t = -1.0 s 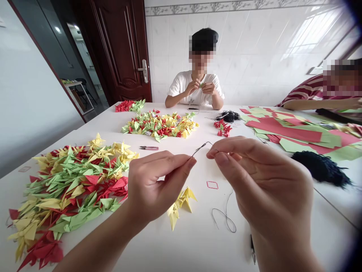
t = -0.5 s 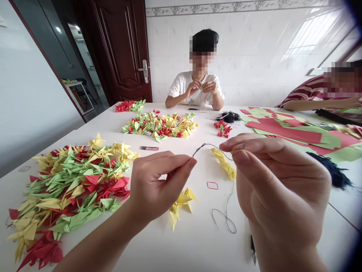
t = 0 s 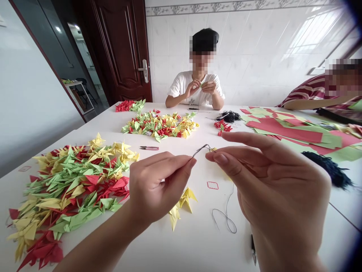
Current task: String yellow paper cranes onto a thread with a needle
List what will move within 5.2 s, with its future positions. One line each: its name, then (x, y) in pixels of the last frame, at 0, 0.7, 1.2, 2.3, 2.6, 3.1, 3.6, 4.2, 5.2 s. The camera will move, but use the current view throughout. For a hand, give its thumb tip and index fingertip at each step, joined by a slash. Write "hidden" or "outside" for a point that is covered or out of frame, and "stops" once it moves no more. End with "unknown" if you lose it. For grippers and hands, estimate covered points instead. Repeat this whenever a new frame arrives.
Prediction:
left hand: (191, 163)/(196, 168) (188, 160)/(193, 168) (191, 160)/(195, 169) (189, 157)/(190, 170) (189, 156)/(188, 169) (192, 159)/(192, 170) (190, 157)/(191, 166) (189, 159)/(193, 167) (191, 160)/(195, 167)
right hand: (213, 157)/(223, 139) (214, 161)/(230, 150) (214, 161)/(227, 147) (215, 161)/(225, 153) (219, 157)/(226, 156) (217, 158)/(223, 154) (216, 159)/(224, 148) (218, 156)/(229, 146) (216, 157)/(227, 148)

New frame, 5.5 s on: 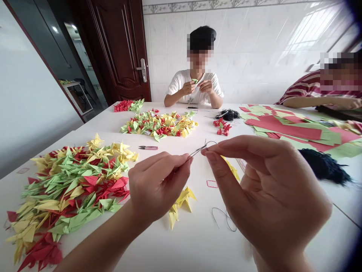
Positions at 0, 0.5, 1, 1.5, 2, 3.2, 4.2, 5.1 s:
needle with black thread: (197, 150) (197, 150) (198, 153) (197, 155) (194, 156) (194, 154) (198, 165) (217, 124)
left hand: (188, 160)/(192, 167) (187, 159)/(191, 168) (188, 160)/(191, 167) (185, 160)/(190, 163) (181, 159)/(190, 158) (184, 157)/(188, 159) (187, 166)/(190, 174) (199, 180)/(197, 173)
right hand: (212, 158)/(221, 147) (211, 159)/(219, 148) (212, 158)/(220, 149) (208, 157)/(215, 145) (205, 158)/(217, 152) (225, 150)/(231, 153) (201, 152)/(199, 164) (220, 130)/(209, 140)

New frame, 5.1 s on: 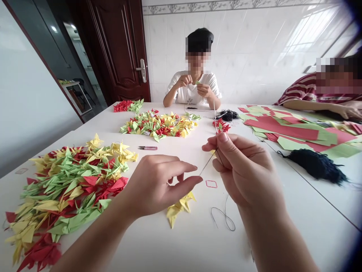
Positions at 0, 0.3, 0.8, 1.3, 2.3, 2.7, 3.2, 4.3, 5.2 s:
needle with black thread: (215, 125) (212, 126) (225, 129) (231, 137) (170, 188) (169, 188) (170, 186) (168, 194) (167, 192)
strung bunch of yellow paper cranes: (179, 207) (181, 207) (182, 215) (207, 215) (196, 200) (200, 192) stops
single yellow paper crane: hidden (151, 208) (151, 208) (154, 208) (148, 185) (149, 186) (152, 186) (155, 194) (156, 193)
left hand: (198, 180)/(197, 173) (187, 168)/(184, 175) (143, 193)/(147, 189) (156, 212)/(160, 202) (156, 191)/(155, 182) (157, 191)/(156, 182) (160, 191)/(159, 183) (165, 202)/(165, 189) (164, 202)/(164, 190)
right hand: (218, 131)/(208, 141) (216, 134)/(207, 144) (235, 132)/(228, 143) (241, 130)/(233, 140) (176, 188)/(179, 199) (176, 187)/(179, 199) (178, 187)/(181, 197) (173, 196)/(171, 194) (174, 192)/(171, 195)

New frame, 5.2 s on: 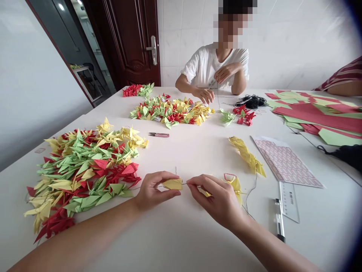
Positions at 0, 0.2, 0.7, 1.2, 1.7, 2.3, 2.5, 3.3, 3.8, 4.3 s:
single yellow paper crane: (173, 184) (174, 186) (176, 189) (176, 199) (175, 184) (172, 181) (173, 182) (176, 187) stops
left hand: (180, 194)/(179, 180) (180, 195)/(181, 183) (179, 196)/(185, 193) (178, 194)/(184, 196) (182, 194)/(181, 181) (179, 191)/(179, 178) (180, 192)/(179, 178) (181, 196)/(184, 182) stops
right hand: (194, 184)/(189, 188) (193, 190)/(187, 191) (193, 194)/(185, 198) (194, 195)/(179, 196) (189, 187)/(184, 192) (194, 186)/(192, 191) (194, 185)/(193, 191) (193, 188)/(190, 196) (197, 188)/(193, 195) (197, 188)/(194, 196)

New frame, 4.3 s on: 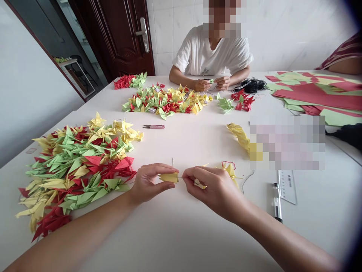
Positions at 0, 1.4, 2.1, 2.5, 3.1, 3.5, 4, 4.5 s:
needle with black thread: (180, 178) (180, 183) (181, 187) (180, 186) (178, 185) (178, 189) (181, 197) (183, 197)
single yellow paper crane: (170, 178) (173, 182) (174, 185) (171, 183) (169, 183) (168, 185) (168, 194) (171, 194)
left hand: (175, 186)/(176, 172) (176, 186)/(176, 180) (175, 190)/(176, 191) (171, 185)/(171, 175) (172, 187)/(173, 188) (168, 184)/(172, 191) (171, 194)/(170, 204) (170, 194)/(175, 199)
right hand: (191, 178)/(189, 187) (194, 185)/(188, 196) (192, 187)/(190, 196) (195, 191)/(187, 200) (188, 186)/(186, 196) (192, 196)/(197, 216) (197, 194)/(191, 207) (196, 203)/(199, 222)

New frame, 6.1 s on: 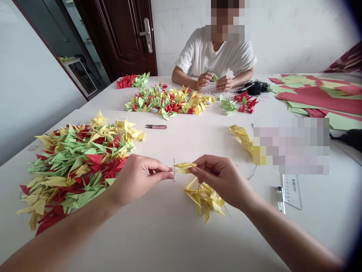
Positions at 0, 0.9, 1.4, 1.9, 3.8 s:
needle with black thread: (171, 169) (139, 142) (125, 141) (136, 139) (149, 173)
strung bunch of yellow paper cranes: (207, 199) (195, 196) (196, 203) stops
single yellow paper crane: (184, 168) (186, 173) (185, 171) (186, 169) (181, 182)
left hand: (175, 176)/(174, 173) (130, 140)/(126, 142) (111, 134)/(110, 134) (122, 128)/(120, 132) unknown
right hand: (189, 167)/(191, 175) (187, 176)/(184, 176) (184, 175)/(187, 183) (187, 173)/(189, 186) (189, 176)/(186, 186)

